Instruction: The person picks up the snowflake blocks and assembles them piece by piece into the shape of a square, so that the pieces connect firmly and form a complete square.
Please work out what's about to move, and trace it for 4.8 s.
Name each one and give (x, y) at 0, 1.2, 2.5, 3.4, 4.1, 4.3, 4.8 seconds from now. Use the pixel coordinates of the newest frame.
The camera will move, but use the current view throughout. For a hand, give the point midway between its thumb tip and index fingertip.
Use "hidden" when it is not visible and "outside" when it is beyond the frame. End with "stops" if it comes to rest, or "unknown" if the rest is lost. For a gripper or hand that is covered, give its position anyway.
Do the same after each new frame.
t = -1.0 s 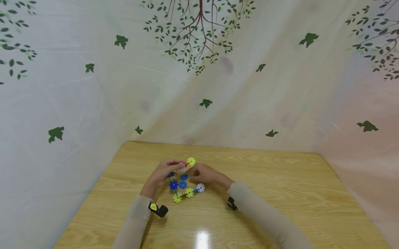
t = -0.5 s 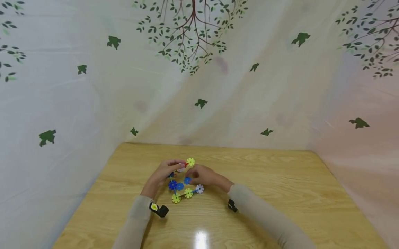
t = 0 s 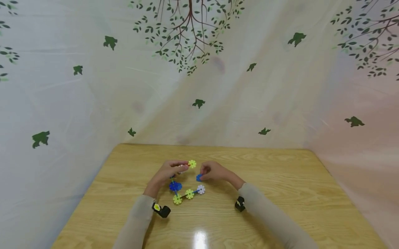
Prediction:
multicolored snowflake block assembly: (183, 186) (202, 184) (206, 188) (208, 191) stops
blue snowflake block: (199, 178) (208, 165) (206, 168) (206, 171) (205, 170) stops
left hand: (189, 165) (197, 165) (199, 169) (199, 173) stops
right hand: (201, 177) (209, 166) (207, 170) (207, 173) (206, 172) (205, 173) (203, 173)

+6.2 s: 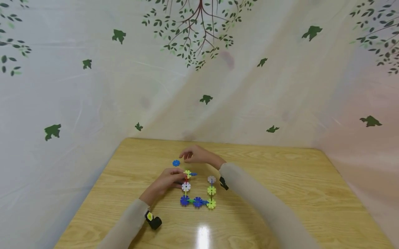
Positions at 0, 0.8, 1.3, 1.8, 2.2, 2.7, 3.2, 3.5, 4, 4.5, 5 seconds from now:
multicolored snowflake block assembly: (198, 192) (198, 191) (200, 191) (204, 188) (207, 189) (207, 192) (209, 192) (209, 192) stops
blue snowflake block: (193, 174) (194, 175) (197, 173) (203, 170) (205, 171) (203, 174) (203, 174) (204, 174) (204, 176) hidden hidden
blue snowflake block: (176, 163) (184, 166) (197, 167) (210, 167) (213, 166) (213, 171) (210, 173) stops
left hand: (188, 176) (188, 176) (191, 174) (197, 170) (199, 171) (199, 174) (200, 175) (202, 175) stops
right hand: (183, 160) (184, 166) (197, 167) (210, 167) (213, 165) (213, 169) (211, 171) stops

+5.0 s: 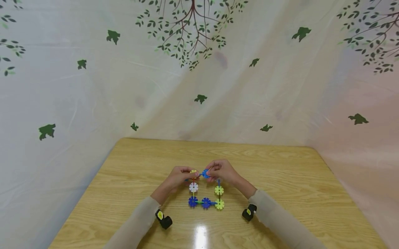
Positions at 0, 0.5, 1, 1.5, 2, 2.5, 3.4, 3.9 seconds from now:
multicolored snowflake block assembly: (206, 191) (205, 190) (205, 190) (207, 189) (207, 190) (195, 195) (187, 199) (191, 198)
blue snowflake block: (206, 174) (205, 174) (205, 174) (206, 173) (204, 176) (194, 179) (189, 184) (193, 181)
blue snowflake block: hidden hidden hidden hidden hidden hidden (186, 177) (200, 170)
left hand: (200, 173) (198, 172) (201, 174) (203, 173) (201, 175) (191, 178) (185, 182) (191, 179)
right hand: (207, 172) (206, 172) (205, 172) (206, 172) (204, 174) (198, 169) (186, 177) (199, 170)

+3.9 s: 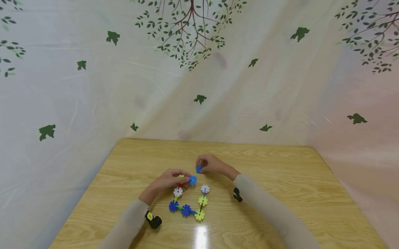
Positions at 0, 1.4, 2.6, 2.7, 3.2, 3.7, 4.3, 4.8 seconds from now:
multicolored snowflake block assembly: (190, 197) (207, 181) (206, 184) (206, 185) (206, 186) (205, 186) (204, 185) (204, 181)
blue snowflake block: (193, 181) (205, 166) (207, 169) (207, 170) (207, 170) (204, 171) (203, 170) (202, 168)
blue snowflake block: (199, 169) (211, 164) (212, 169) (212, 169) (212, 169) (210, 171) (209, 170) (208, 167)
left hand: (190, 178) (203, 164) (207, 168) (207, 168) (208, 168) (205, 171) (205, 169) (203, 165)
right hand: (199, 169) (212, 164) (213, 170) (213, 170) (212, 169) (213, 169) (216, 172) (216, 165)

